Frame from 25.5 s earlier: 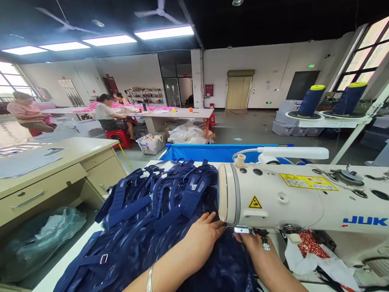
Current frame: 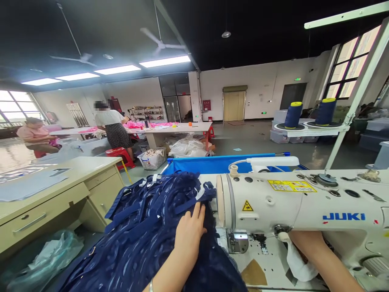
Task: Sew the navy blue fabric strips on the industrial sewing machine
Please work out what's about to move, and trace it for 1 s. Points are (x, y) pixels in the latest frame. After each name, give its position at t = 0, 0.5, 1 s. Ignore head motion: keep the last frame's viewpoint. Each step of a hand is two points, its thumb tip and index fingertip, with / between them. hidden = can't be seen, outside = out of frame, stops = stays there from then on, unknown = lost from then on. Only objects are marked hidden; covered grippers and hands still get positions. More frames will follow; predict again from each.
navy blue fabric piece: (210, 246) (209, 247) (201, 229)
left hand: (199, 227)/(204, 211) (232, 266)/(227, 237) (232, 256)/(231, 255)

